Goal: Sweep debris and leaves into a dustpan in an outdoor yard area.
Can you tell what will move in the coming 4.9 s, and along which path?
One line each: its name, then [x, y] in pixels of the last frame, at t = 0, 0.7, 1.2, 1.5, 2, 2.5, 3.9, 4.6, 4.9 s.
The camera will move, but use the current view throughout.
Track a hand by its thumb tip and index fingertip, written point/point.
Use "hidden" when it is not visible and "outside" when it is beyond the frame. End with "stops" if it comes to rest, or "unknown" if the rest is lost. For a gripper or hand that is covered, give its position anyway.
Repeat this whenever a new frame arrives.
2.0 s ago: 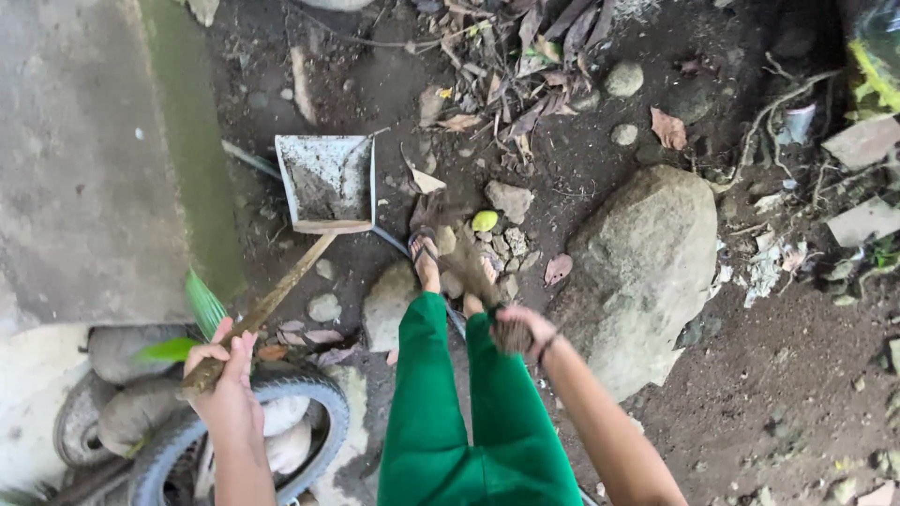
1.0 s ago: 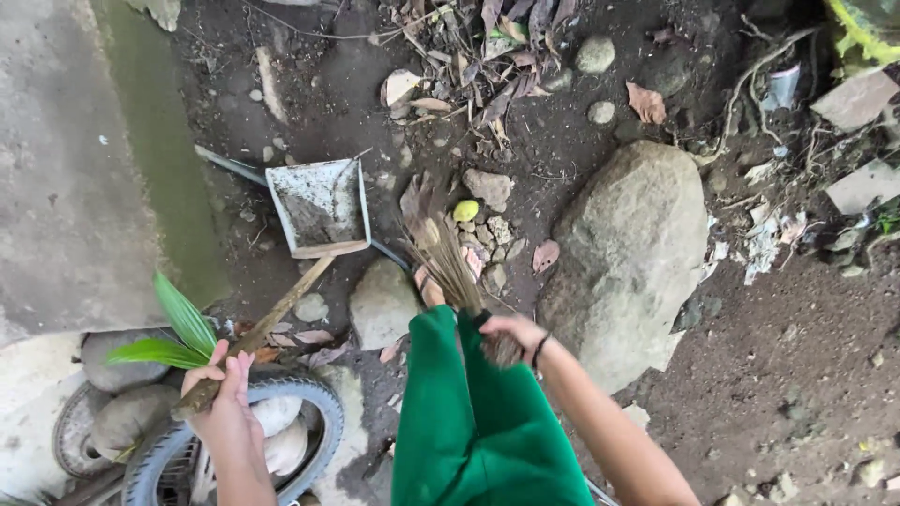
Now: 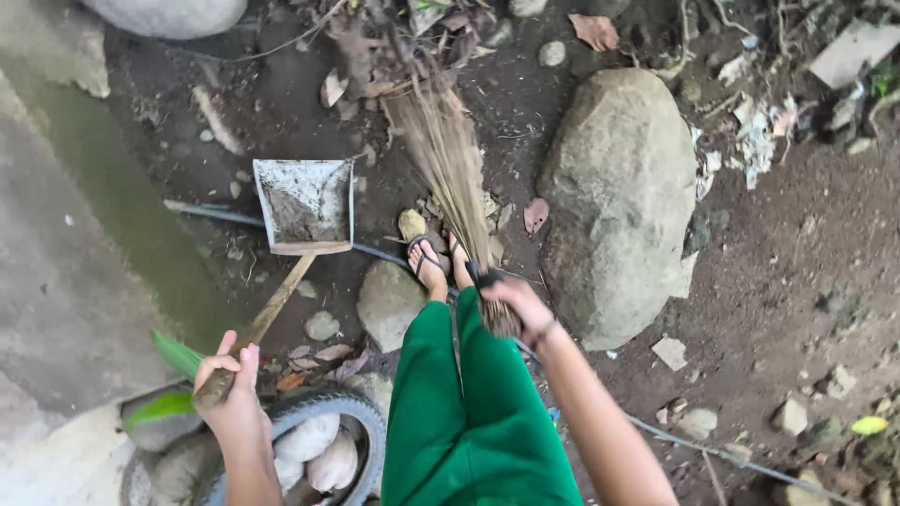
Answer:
metal dustpan with wooden handle: [307, 218] [446, 185] [405, 181] [375, 184] [407, 160] [451, 100] outside [445, 76] [396, 140]
stick broom with black binding: [454, 190] [527, 221] [522, 235] [548, 203] [576, 154] [617, 91] outside outside outside
pile of dry leaves and twigs: [408, 39] [388, 26] [388, 26] [388, 26] [388, 26] [388, 26] [388, 26] outside outside
left hand: [250, 355]/[237, 370] [320, 291]/[310, 303] [302, 288]/[294, 300] [288, 295]/[278, 307] [315, 290]/[305, 303] [374, 241]/[368, 251] [469, 159]/[466, 166] [417, 239]/[415, 252] [394, 270]/[390, 282]
right hand: [488, 291]/[485, 291] [520, 270]/[513, 255] [506, 289]/[496, 291] [533, 297]/[527, 285] [609, 267]/[611, 238] [648, 190]/[640, 173] outside outside outside

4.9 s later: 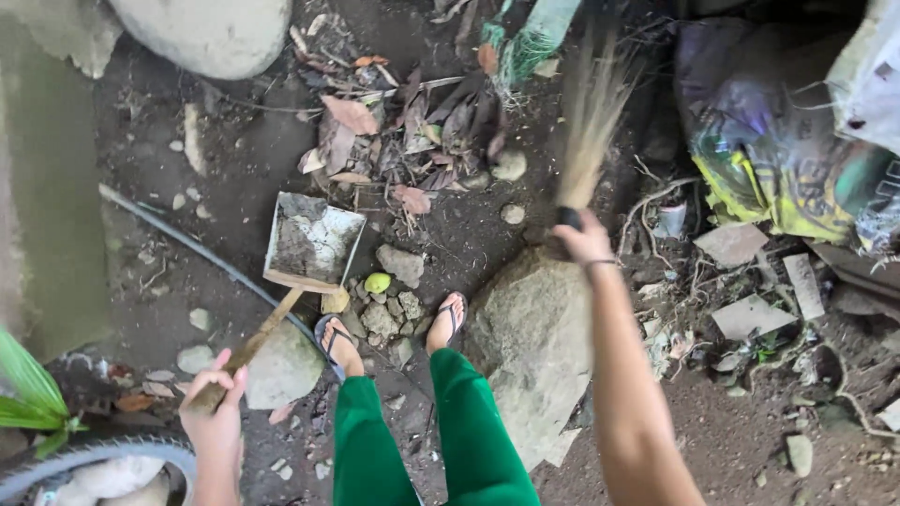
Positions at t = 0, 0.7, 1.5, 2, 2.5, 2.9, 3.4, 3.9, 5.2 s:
metal dustpan with wooden handle: [311, 254] [262, 267] [250, 273] [291, 255] [299, 242] [291, 244] [265, 254] [257, 261] [267, 271]
stick broom with black binding: [586, 148] [390, 292] [370, 306] [532, 96] [456, 199] [373, 78] [383, 110] [325, 189] [399, 249]
pile of dry leaves and twigs: [408, 134] [314, 188] [278, 219] [314, 210] [308, 187] [326, 198] [326, 198] [308, 211] [273, 231]
left hand: [244, 374]/[230, 387] [273, 342]/[263, 347] [278, 323]/[265, 330] [278, 326]/[268, 338] [278, 311]/[267, 321] [282, 310]/[274, 316] [281, 305]/[273, 297] [279, 309]/[265, 295] [258, 337]/[257, 337]
right hand: [557, 229]/[566, 212] [457, 385]/[455, 346] [418, 403]/[425, 375] [517, 182]/[528, 161] [552, 267]/[531, 223] [418, 171]/[419, 144] [475, 152]/[456, 107] [411, 242]/[388, 205] [496, 322]/[471, 272]

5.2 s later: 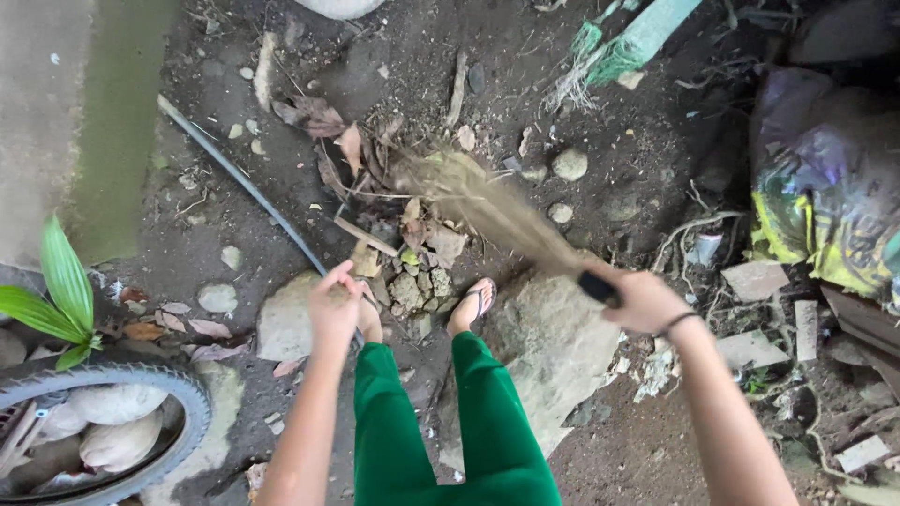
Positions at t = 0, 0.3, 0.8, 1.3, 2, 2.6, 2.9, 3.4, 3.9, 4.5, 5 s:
metal dustpan with wooden handle: [373, 222] [363, 232] [364, 234] [367, 235] [351, 238] [356, 247] [350, 250] [353, 250] [348, 284] [384, 403] [375, 469]
stick broom with black binding: [513, 225] [561, 184] [415, 275] [502, 266] [408, 273] [492, 259] [508, 208] [485, 262] [393, 299] [433, 390] [429, 445]
pile of dry leaves and twigs: [401, 183] [403, 187] [397, 205] [401, 220] [376, 207] [377, 228] [374, 226] [374, 226] [381, 256] [424, 361] [405, 430]
left hand: [353, 286]/[352, 286] [368, 284]/[362, 262] [368, 278]/[366, 257] [367, 286]/[357, 286] [369, 294]/[367, 296] [346, 306]/[340, 312] [350, 309]/[343, 312] [366, 300]/[353, 302] [327, 295]/[317, 297] [325, 456]/[317, 459] outside
right hand: [606, 311]/[583, 260] [557, 279]/[566, 251] [446, 377]/[450, 335] [577, 367]/[562, 323] [458, 371]/[455, 336] [557, 358]/[542, 307] [499, 299]/[511, 275] [508, 359]/[520, 319] [371, 411]/[406, 366] outside/[452, 482] outside

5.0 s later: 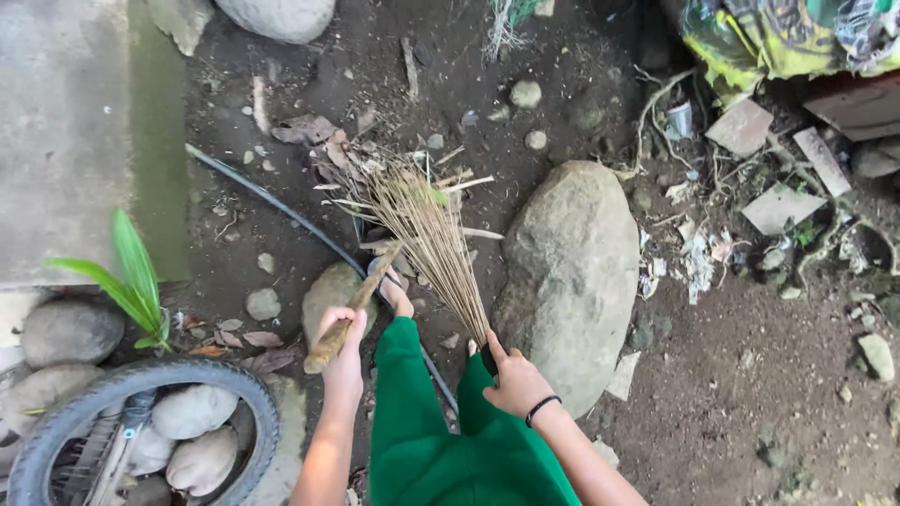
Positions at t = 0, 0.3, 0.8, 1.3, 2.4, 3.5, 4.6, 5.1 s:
metal dustpan with wooden handle: [382, 235] [385, 235] [374, 347] outside outside outside outside outside
stick broom with black binding: [440, 256] [448, 266] [456, 339] [400, 504] outside outside outside outside
pile of dry leaves and twigs: [394, 186] [396, 175] [358, 256] [272, 467] outside outside outside outside
left hand: [361, 314]/[354, 324] [369, 340]/[363, 352] [360, 468]/[353, 476] outside outside outside outside outside
right hand: [491, 392]/[495, 329] [507, 411]/[511, 346] [557, 481]/[544, 401] outside outside outside outside outside

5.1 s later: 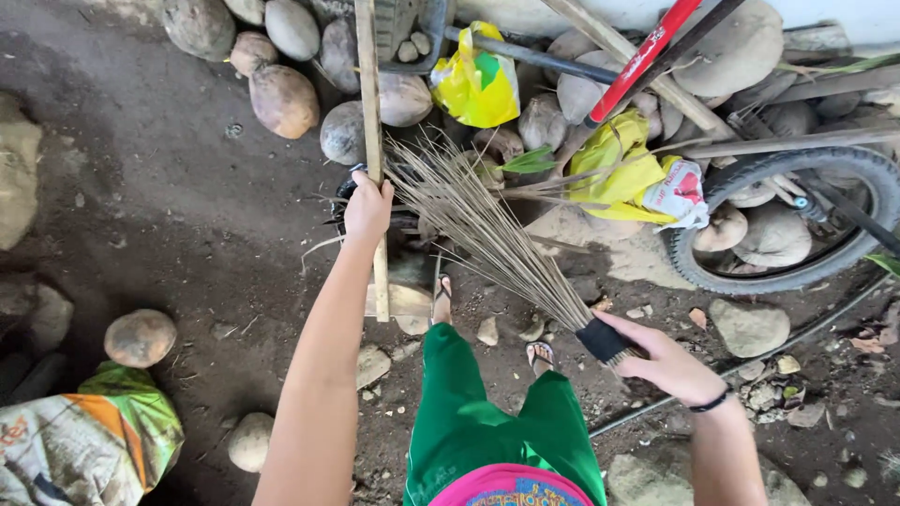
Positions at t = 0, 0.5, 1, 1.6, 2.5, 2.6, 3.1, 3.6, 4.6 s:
metal dustpan with wooden handle: [399, 285] [382, 333] [360, 434] [179, 447] [147, 434] [141, 434] [147, 430] [230, 434] outside
stick broom with black binding: [503, 253] [514, 281] [545, 329] [446, 303] [398, 342] [377, 324] [345, 345] [527, 439] outside
left hand: [386, 179]/[363, 183] [370, 223]/[346, 224] [322, 352]/[290, 351] [111, 364]/[78, 365] [92, 357]/[58, 351] [88, 365]/[55, 359] [112, 360]/[80, 351] [255, 361]/[231, 343] outside
right hand: [618, 369]/[595, 314] [659, 405]/[624, 344] [692, 453]/[632, 386] [542, 451]/[504, 388] outside/[450, 439] outside/[435, 421] outside/[404, 428] outside outside

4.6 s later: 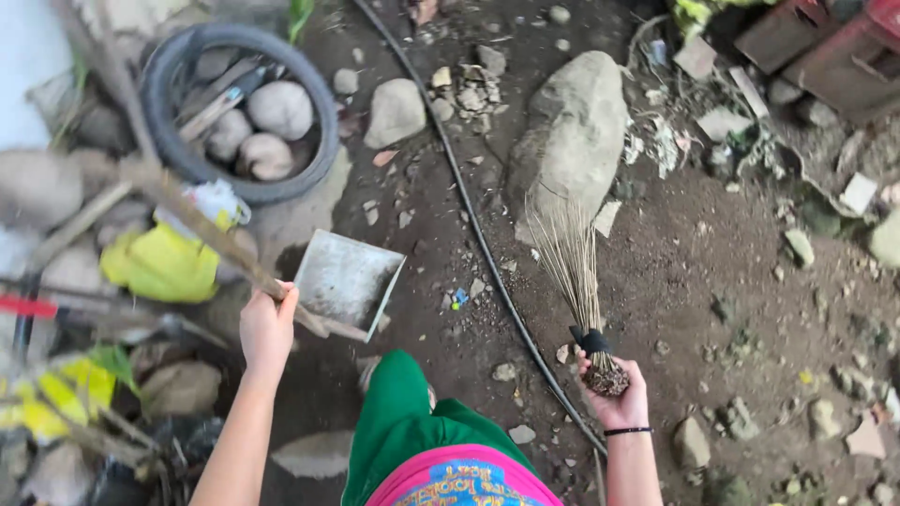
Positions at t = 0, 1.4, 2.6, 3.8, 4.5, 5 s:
metal dustpan with wooden handle: [343, 288] [427, 52] outside outside outside outside
stick broom with black binding: [577, 284] [493, 85] [476, 25] outside outside outside
left hand: [296, 291]/[286, 291] [403, 64]/[400, 62] outside outside outside outside
right hand: [619, 360]/[589, 348] [493, 98]/[492, 101] [508, 31]/[505, 46] outside outside outside

